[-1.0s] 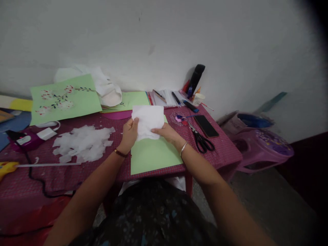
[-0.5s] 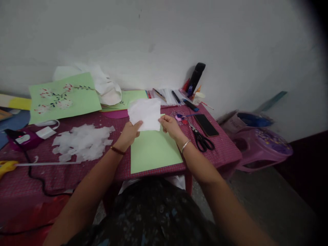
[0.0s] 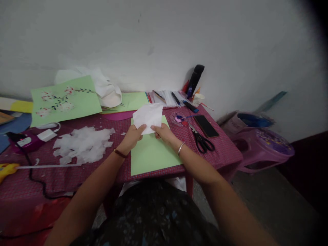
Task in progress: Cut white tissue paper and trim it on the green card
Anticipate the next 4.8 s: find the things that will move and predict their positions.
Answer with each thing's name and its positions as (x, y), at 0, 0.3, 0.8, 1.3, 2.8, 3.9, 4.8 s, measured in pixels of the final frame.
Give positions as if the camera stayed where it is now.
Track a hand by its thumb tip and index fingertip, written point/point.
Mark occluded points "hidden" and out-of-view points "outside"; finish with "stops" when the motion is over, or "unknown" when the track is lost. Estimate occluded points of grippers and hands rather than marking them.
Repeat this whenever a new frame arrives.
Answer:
white tissue paper sheet: (148, 118) (147, 115) (146, 125) (145, 132) (148, 143) stops
left hand: (148, 125)/(145, 127) (144, 122)/(142, 125) (139, 120)/(136, 124) (141, 121)/(144, 125) (147, 133)/(148, 135) stops
right hand: (149, 126)/(154, 129) (158, 118)/(162, 123) (157, 125)/(160, 125) (146, 131)/(147, 130) (149, 131)/(150, 131) (150, 132)/(150, 132) (153, 132)/(150, 132)

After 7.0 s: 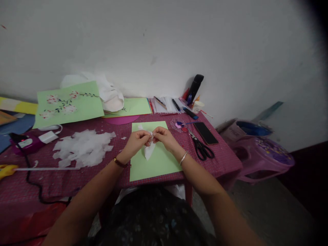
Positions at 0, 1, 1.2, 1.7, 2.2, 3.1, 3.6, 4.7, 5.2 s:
white tissue paper sheet: (149, 148) (149, 149) (151, 142) (151, 131) (149, 141) (153, 137) (154, 143) (158, 124) (167, 122)
left hand: (151, 136)/(151, 139) (151, 137)/(151, 140) (148, 136)/(147, 137) (138, 131)/(137, 131) (146, 128)/(149, 137) (156, 143)/(150, 148) (149, 138)/(148, 131) (133, 121)/(135, 120) unknown
right hand: (152, 134)/(154, 136) (149, 136)/(153, 136) (153, 131)/(156, 134) (160, 126)/(162, 128) (157, 134)/(160, 134) (157, 134)/(157, 133) (153, 135)/(154, 137) (168, 121)/(169, 119) (176, 117)/(176, 118)

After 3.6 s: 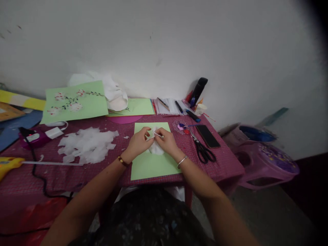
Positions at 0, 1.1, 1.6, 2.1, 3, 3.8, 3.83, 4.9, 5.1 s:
white tissue paper sheet: (156, 143) (160, 124) (169, 123) (183, 124) (174, 127) (146, 133) (145, 133) (150, 136) (152, 134)
thin translucent tissue layer: hidden (142, 124) (137, 124) (130, 124) (149, 153) stops
left hand: (151, 138)/(151, 131) (136, 121)/(138, 120) unknown
right hand: (155, 136)/(156, 137) (171, 122)/(171, 120) (179, 119)/(179, 120) (186, 117)/(185, 116) (174, 120)/(172, 122) (151, 138)/(150, 135) (152, 136)/(151, 134) (162, 127)/(161, 130) (163, 126)/(162, 130)

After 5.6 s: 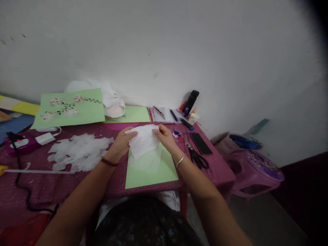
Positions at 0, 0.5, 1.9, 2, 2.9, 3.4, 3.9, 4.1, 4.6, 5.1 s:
white tissue paper sheet: (143, 139) (137, 130) (139, 135) (140, 135) (144, 143) (145, 142) (145, 143) (145, 144) stops
left hand: (139, 133)/(136, 132) (139, 134)/(138, 137) (144, 137)/(140, 141) (143, 137)/(141, 141) (142, 137)/(142, 139) (144, 136)/(145, 141) (145, 138)/(144, 140) stops
right hand: (154, 130)/(155, 133) (148, 132)/(146, 130) (145, 138)/(143, 138) (146, 138)/(143, 138) (145, 139)/(141, 135) (148, 136)/(144, 133) (147, 136)/(144, 133) (146, 135)/(144, 133) (145, 137)/(143, 133) (145, 137)/(144, 135)

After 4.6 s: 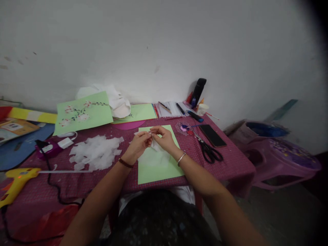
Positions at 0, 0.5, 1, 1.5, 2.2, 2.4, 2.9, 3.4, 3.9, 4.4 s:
white tissue paper sheet: (153, 142) (153, 142) (153, 142) (153, 143) (153, 141) (154, 140) (147, 129) (145, 132) (152, 142) (147, 138)

